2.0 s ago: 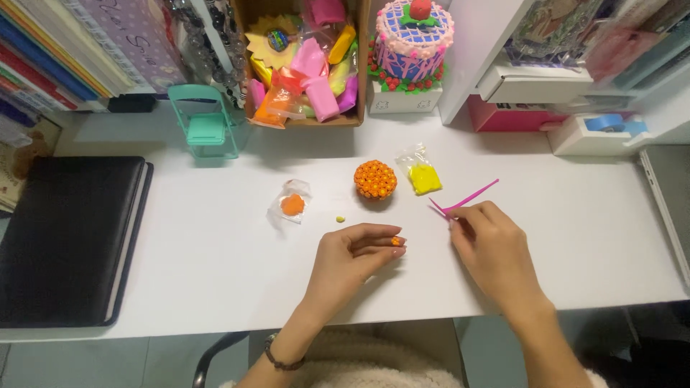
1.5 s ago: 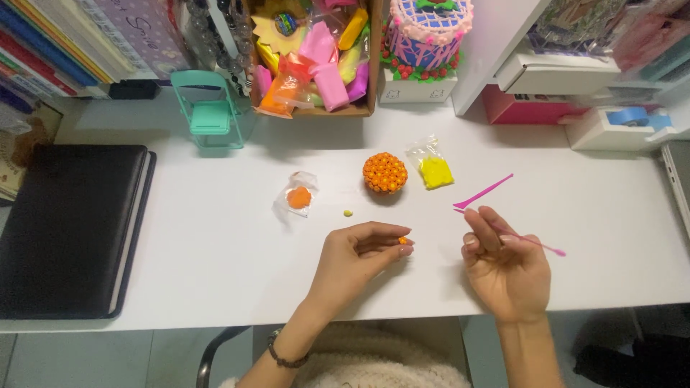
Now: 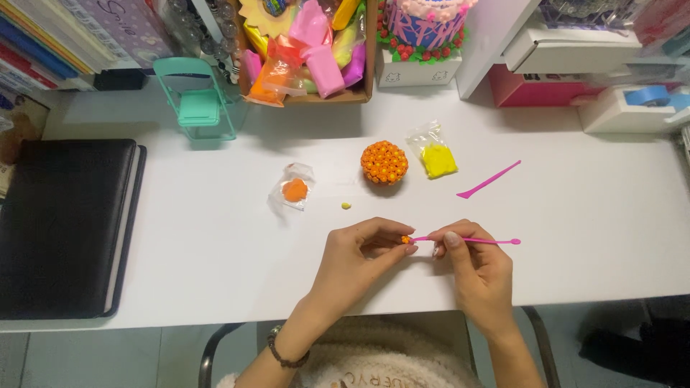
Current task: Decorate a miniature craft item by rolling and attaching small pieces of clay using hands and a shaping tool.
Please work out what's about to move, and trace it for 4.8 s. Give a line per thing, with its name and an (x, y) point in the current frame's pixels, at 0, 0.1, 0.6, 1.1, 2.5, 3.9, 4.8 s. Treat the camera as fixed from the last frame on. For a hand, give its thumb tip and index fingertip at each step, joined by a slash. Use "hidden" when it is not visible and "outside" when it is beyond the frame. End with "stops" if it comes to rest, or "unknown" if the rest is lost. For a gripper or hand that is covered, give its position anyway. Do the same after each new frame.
right hand: (451, 234)/(432, 240) (450, 235)/(430, 240) (447, 236)/(430, 242) (445, 236)/(427, 242) (443, 246)/(431, 243) (453, 227)/(432, 243) (458, 241)/(430, 246)

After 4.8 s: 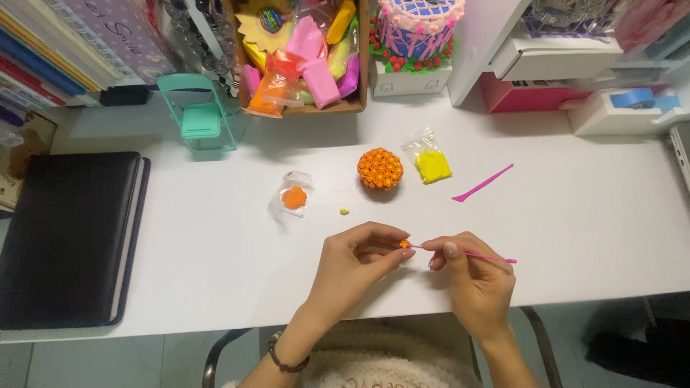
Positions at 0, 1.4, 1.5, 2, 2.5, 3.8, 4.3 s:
pink ball-ended clay shaping tool: (463, 253) (461, 256) (462, 256) (469, 226) (457, 230) (465, 263) (465, 263)
tiny orange clay flower: (404, 245) (404, 244) (404, 245) (417, 252) (409, 256) (406, 251) (406, 250)
left hand: (411, 254)/(406, 241) (412, 254)/(406, 242) (411, 255)/(406, 241) (419, 274)/(420, 243) (416, 266)/(417, 251) (414, 261)/(412, 246) (414, 261)/(411, 246)
right hand: (452, 242)/(426, 248) (450, 245)/(426, 249) (450, 244)/(427, 248) (460, 218)/(435, 241) (442, 224)/(423, 246) (458, 254)/(431, 256) (457, 252)/(429, 256)

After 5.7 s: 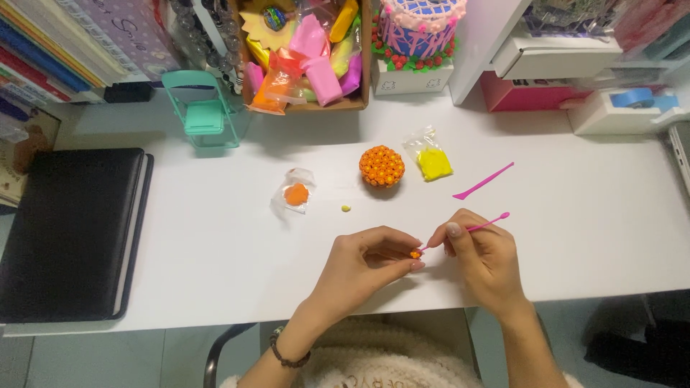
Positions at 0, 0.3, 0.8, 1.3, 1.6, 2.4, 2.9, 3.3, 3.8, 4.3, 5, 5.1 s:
pink ball-ended clay shaping tool: (465, 232) (465, 234) (482, 240) (472, 256) (471, 256) (503, 239) (501, 237) (514, 233) (476, 224) (472, 227) stops
miniature basket of orange clay flowers: (382, 167) (382, 167) (382, 167) (382, 167) (382, 167) (382, 167) (384, 167) (395, 166) (408, 178) stops
tiny orange clay flower: (415, 254) (415, 255) (414, 252) (412, 249) (412, 248) (450, 233) (446, 229) (451, 213) (420, 187) (417, 190) hidden hidden
left hand: (421, 267)/(419, 250) (421, 267)/(420, 253) (418, 262)/(415, 249) (418, 260)/(413, 245) (417, 259)/(413, 246) (409, 253)/(400, 209) (387, 201)/(400, 139) (412, 184)/(410, 146) (417, 208)/(422, 154) (417, 212)/(424, 156) stops
right hand: (452, 224)/(431, 245) (453, 226)/(432, 246) (479, 228)/(445, 242) (468, 243)/(435, 252) (464, 244)/(432, 250) (513, 226)/(476, 234) (510, 225)/(471, 234) (522, 219)/(480, 221) (469, 208)/(443, 200) (462, 212)/(438, 205) stops

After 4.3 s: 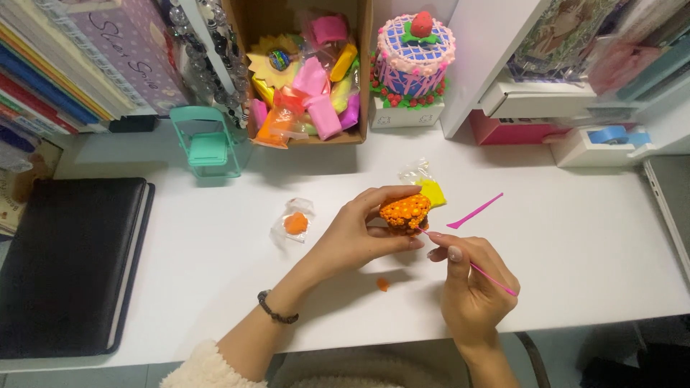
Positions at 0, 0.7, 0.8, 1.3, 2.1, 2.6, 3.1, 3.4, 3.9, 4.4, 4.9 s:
right hand: (459, 248)/(436, 240) (458, 250)/(436, 240) (459, 251)/(436, 241) (456, 253)/(435, 243) (457, 254)/(435, 244) (453, 253)/(435, 244) (451, 252)/(433, 243) (452, 252)/(435, 243) (456, 257)/(437, 244) (451, 256)/(435, 244) (477, 252)/(449, 245)

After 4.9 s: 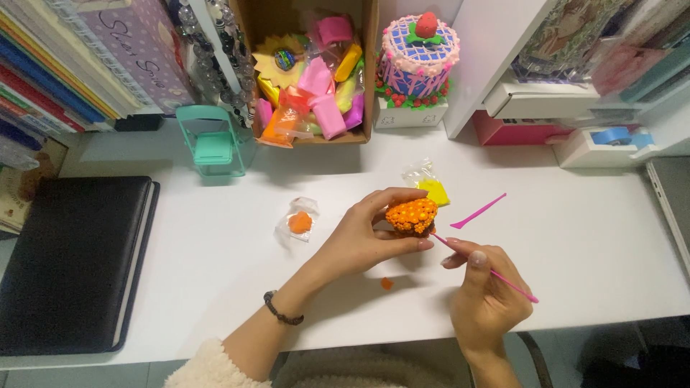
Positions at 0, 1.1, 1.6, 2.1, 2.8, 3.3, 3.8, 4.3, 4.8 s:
pink ball-ended clay shaping tool: (484, 267) (484, 243) (480, 244) (484, 242) (488, 231) (495, 229) (552, 242) (559, 249) (558, 253)
miniature basket of orange clay flowers: (412, 218) (416, 223) (416, 224) (417, 225) (416, 225) (417, 226) (418, 217) (415, 213) (389, 195)
left hand: (426, 245)/(427, 199) (426, 253)/(432, 203) (424, 255)/(432, 205) (424, 254)/(433, 205) (424, 255)/(433, 206) (423, 257)/(435, 207) (427, 247)/(431, 200) (426, 236)/(427, 195) (402, 224)/(394, 176)
right hand: (482, 251)/(453, 244) (429, 245)/(467, 259) (427, 242)/(459, 255) (427, 241)/(465, 258) (427, 240)/(475, 258) (431, 241)/(479, 259) (459, 253)/(524, 266) (468, 257)/(531, 272) (473, 262)/(533, 277)

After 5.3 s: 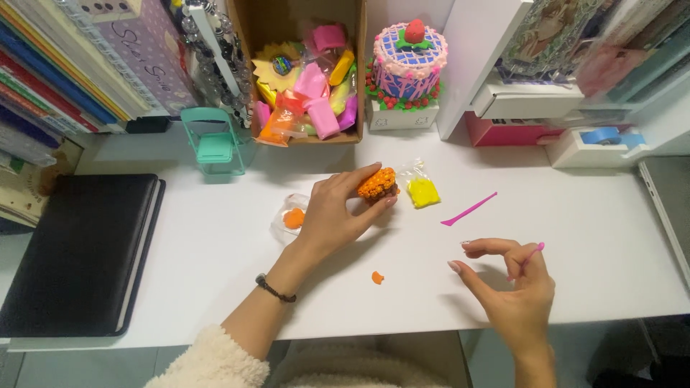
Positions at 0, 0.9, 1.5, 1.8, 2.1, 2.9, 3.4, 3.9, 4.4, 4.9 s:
pink ball-ended clay shaping tool: (533, 253) (428, 234) stops
miniature basket of orange clay flowers: (378, 185) (375, 190) (375, 190) (375, 190) (375, 190) (375, 190) (375, 190) (376, 190) (383, 188) (392, 200)
small orange clay lump: (377, 278) (377, 278) (390, 282) (400, 291) (406, 308) hidden hidden (366, 265) stops
left hand: (392, 202)/(382, 167) (387, 216)/(376, 161) (390, 284)/(389, 279) (402, 291)/(401, 295) (405, 308)/(405, 308) (372, 265)/(374, 256) (370, 247)/(365, 217) (375, 217)/(374, 163) (388, 210)/(383, 173) (400, 216)/(393, 181)
right hand: (459, 264)/(514, 277) (428, 246)/(426, 224) (408, 286)/(400, 269) (406, 295)/(404, 275) (403, 312)/(403, 304) (412, 259)/(414, 252) (414, 280)/(411, 256) (417, 289)/(414, 265) (422, 284)/(421, 268) (516, 249)/(455, 256)

